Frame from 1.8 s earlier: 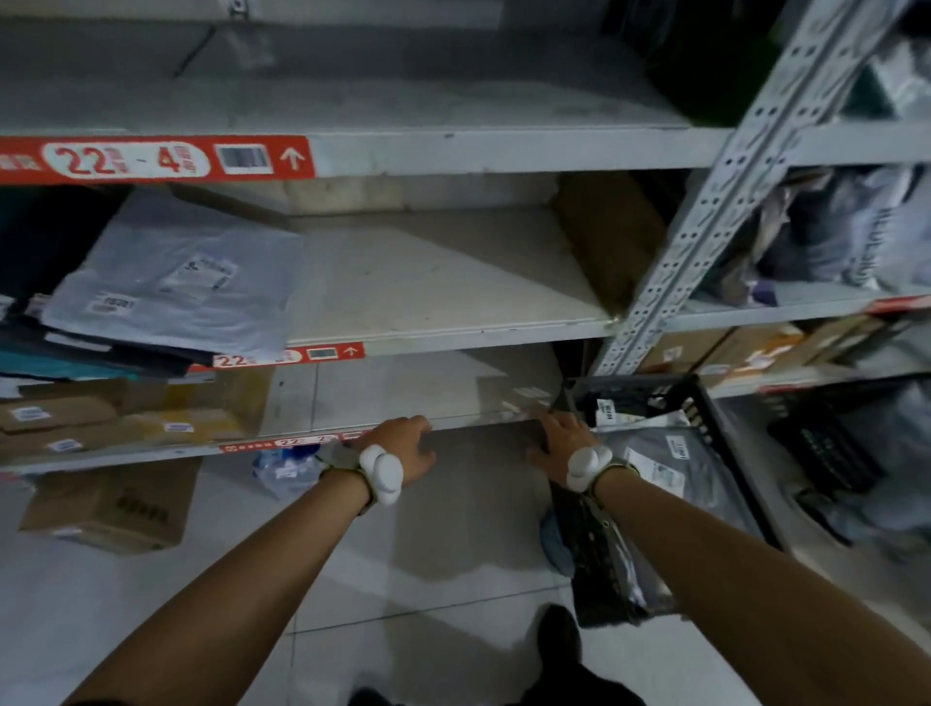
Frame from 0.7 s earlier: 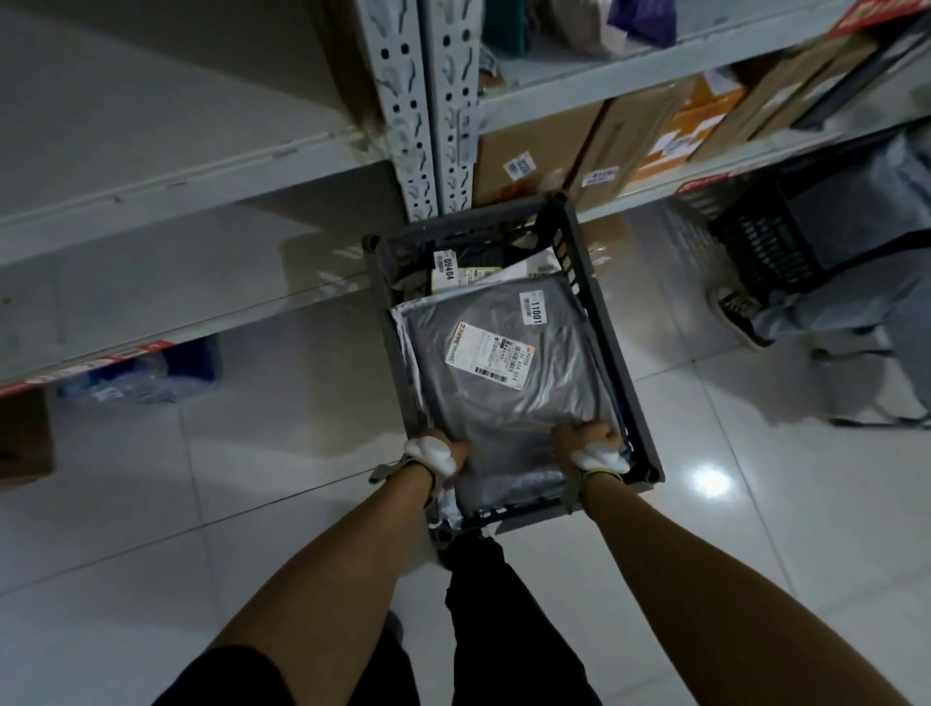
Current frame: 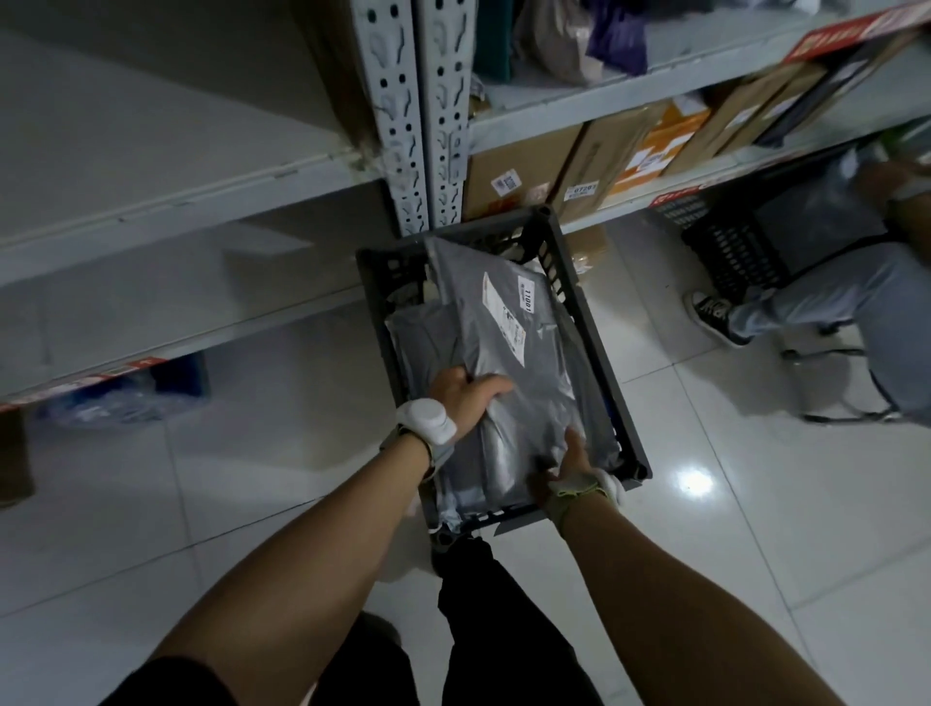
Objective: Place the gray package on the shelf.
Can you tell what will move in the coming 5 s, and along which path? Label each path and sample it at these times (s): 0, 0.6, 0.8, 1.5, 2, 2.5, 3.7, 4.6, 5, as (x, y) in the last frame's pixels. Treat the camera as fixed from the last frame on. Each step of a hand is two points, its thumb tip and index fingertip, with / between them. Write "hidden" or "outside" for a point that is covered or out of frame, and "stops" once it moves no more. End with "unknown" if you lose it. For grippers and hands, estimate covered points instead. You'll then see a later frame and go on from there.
dark gray plastic mailer: (516, 361) outside hidden hidden hidden hidden hidden hidden hidden
left hand: (515, 380)/(502, 395) (21, 475)/(105, 453) outside unknown
right hand: (565, 418)/(540, 431) (370, 332)/(348, 311) outside unknown

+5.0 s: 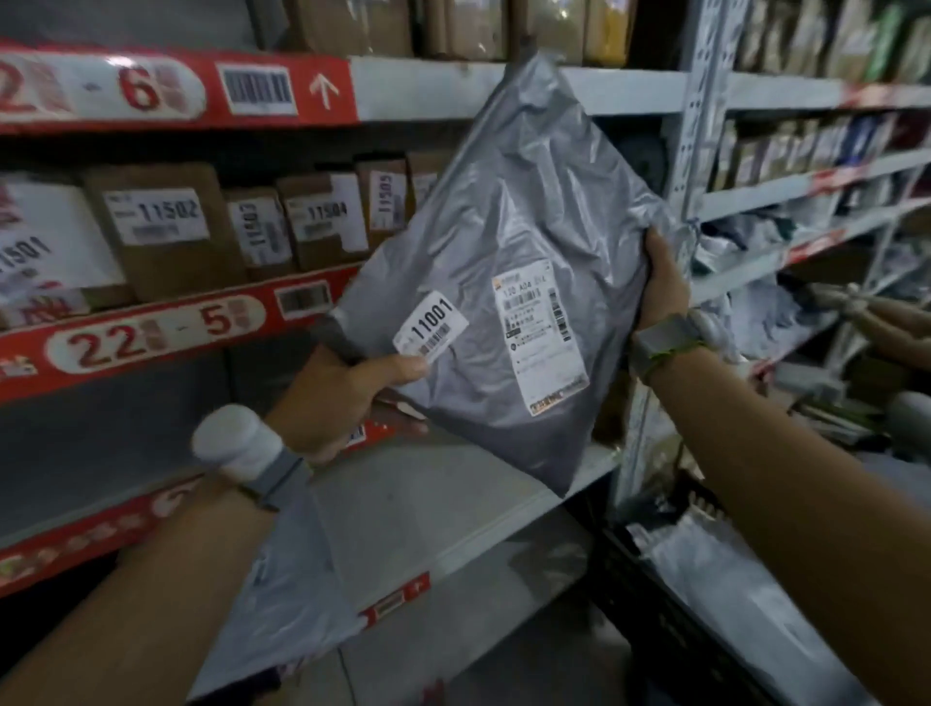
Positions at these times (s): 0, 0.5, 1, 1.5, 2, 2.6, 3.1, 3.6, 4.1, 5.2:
dark gray plastic mailer: (516, 284) (571, 496) (414, 564) (283, 568) (255, 586) (262, 581) (258, 582) (261, 580) (264, 569) (264, 569)
left hand: (425, 358)/(427, 328) (493, 532)/(503, 532) (344, 620)/(349, 610) (218, 611)/(220, 622) (154, 666)/(151, 674) (280, 682)/(243, 643) outside/(222, 650) outside/(228, 666) outside/(275, 684) (712, 590)/(696, 594)
right hand: (649, 220)/(627, 239) (670, 431)/(677, 458) (454, 523)/(467, 537) (329, 550)/(346, 527) (312, 597)/(331, 549) (312, 600)/(331, 551) (313, 597)/(331, 550) (314, 599)/(332, 551) (358, 619)/(360, 571) (784, 587)/(772, 562)

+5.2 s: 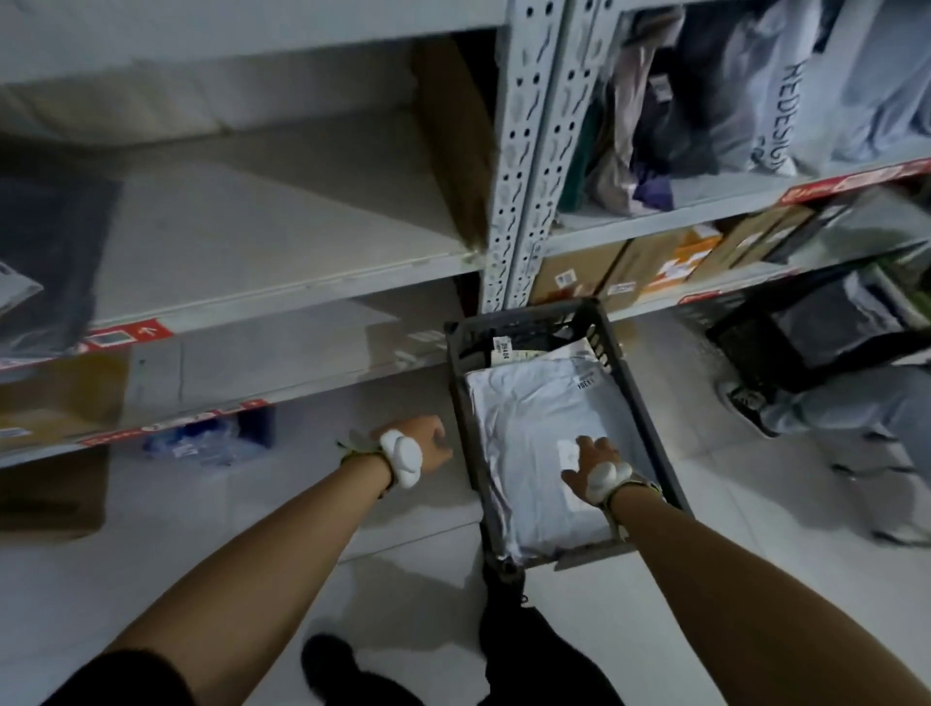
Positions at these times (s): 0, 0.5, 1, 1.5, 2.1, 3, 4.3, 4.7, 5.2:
light gray plastic mailer: (550, 451) (559, 441) (562, 439) (596, 404) (394, 193) hidden hidden hidden hidden
left hand: (453, 449)/(441, 444) (489, 389)/(468, 364) (486, 381)/(479, 385) (552, 308)/(551, 322) unknown
right hand: (559, 469)/(582, 440) (555, 461)/(566, 440) (566, 463)/(582, 439) (577, 462)/(585, 478) (447, 359)/(382, 343) unknown

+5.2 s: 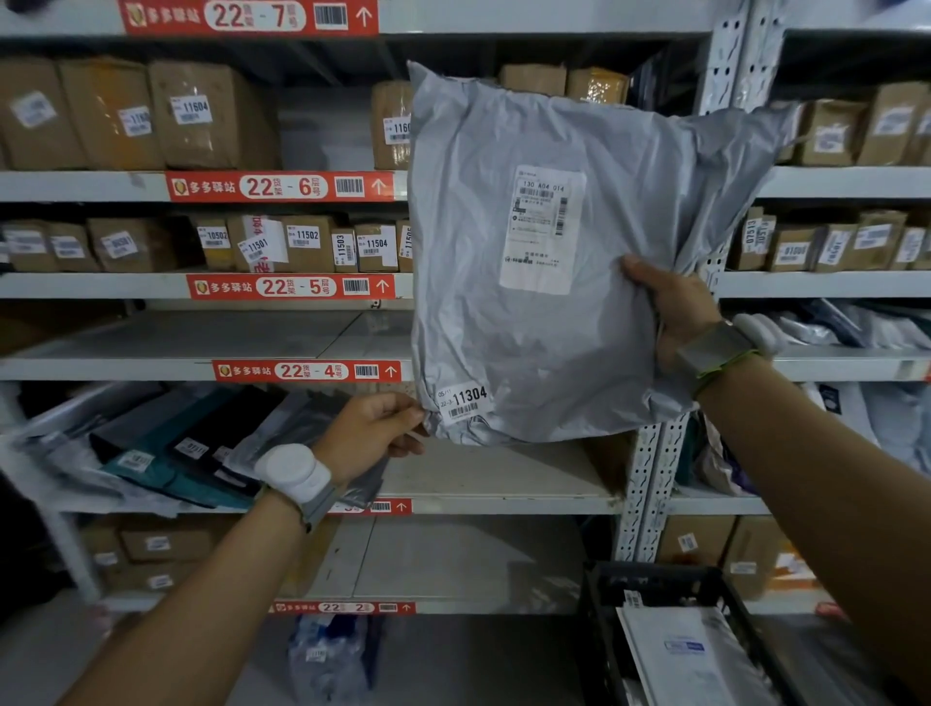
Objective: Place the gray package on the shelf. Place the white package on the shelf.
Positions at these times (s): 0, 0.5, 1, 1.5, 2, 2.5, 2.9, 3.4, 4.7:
light gray plastic mailer: (560, 262) (484, 352) (432, 547) (393, 474) (368, 454) (362, 454) (364, 446) stops
white envelope with blue stripe: (687, 658) (687, 658) (687, 658) (687, 658) (687, 658) (687, 658) (687, 658) (687, 658) (700, 677)
left hand: (418, 412)/(428, 415) (384, 439)/(388, 429) (323, 537)/(329, 537) (316, 480)/(321, 480) (310, 438)/(312, 446) (299, 453)/(295, 439) (374, 464)/(383, 457) (505, 510)/(512, 502) (625, 694)/(601, 623)
right hand: (616, 258)/(618, 266) (538, 347)/(541, 359) (473, 527)/(473, 538) (426, 462)/(424, 471) (399, 431)/(417, 443) (390, 448)/(414, 440) (440, 473)/(456, 466) (593, 532)/(610, 534) outside

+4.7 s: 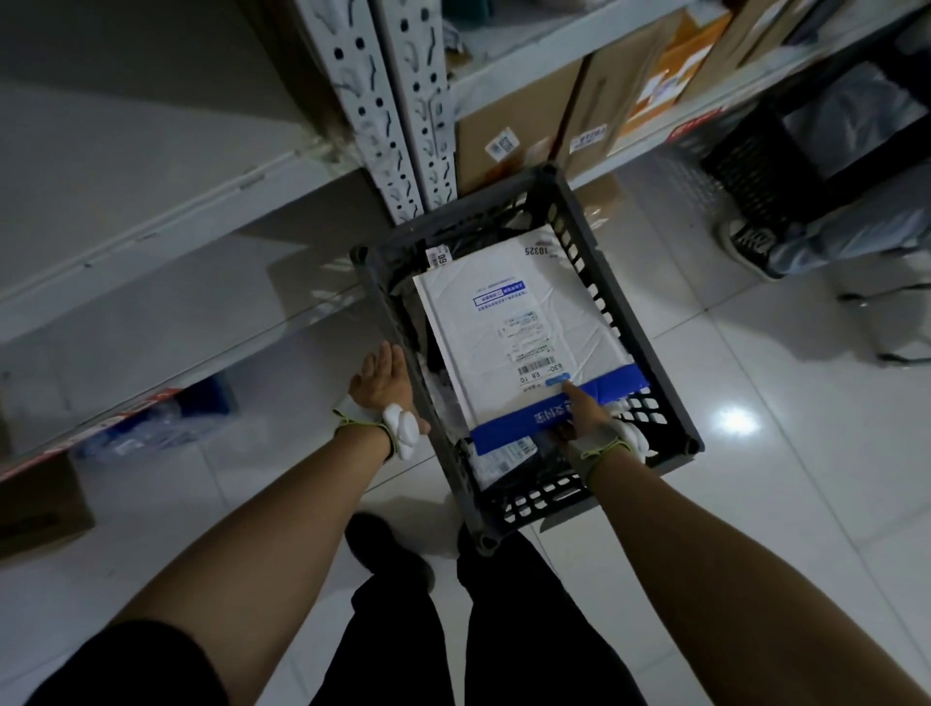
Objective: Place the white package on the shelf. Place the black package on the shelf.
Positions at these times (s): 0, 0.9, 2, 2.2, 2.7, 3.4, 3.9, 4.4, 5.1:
white envelope with blue stripe: (524, 335) (270, 468) hidden outside outside outside outside outside outside
left hand: (432, 425)/(391, 342) (156, 504)/(167, 478) unknown
right hand: (554, 384)/(563, 399) (332, 427)/(321, 370) unknown

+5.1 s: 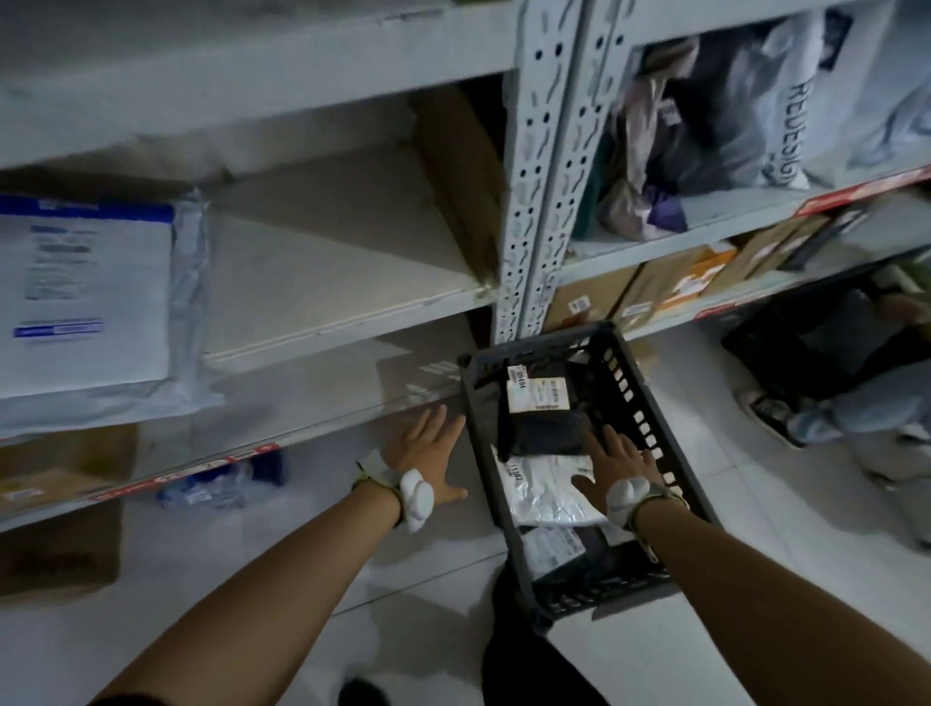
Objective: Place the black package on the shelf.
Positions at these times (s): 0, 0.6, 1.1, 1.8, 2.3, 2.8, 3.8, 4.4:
black package with yellow-edged label: (541, 410) (541, 410) (547, 400) (607, 409) (495, 477) hidden hidden hidden
left hand: (469, 488)/(458, 408) (521, 489)/(483, 417) (498, 488)/(485, 417) (528, 497)/(493, 438) (443, 544)/(417, 474) unknown
right hand: (572, 471)/(586, 421) (573, 468)/(604, 446) (566, 408)/(568, 427) (612, 413)/(611, 432) (601, 369)/(576, 372) unknown

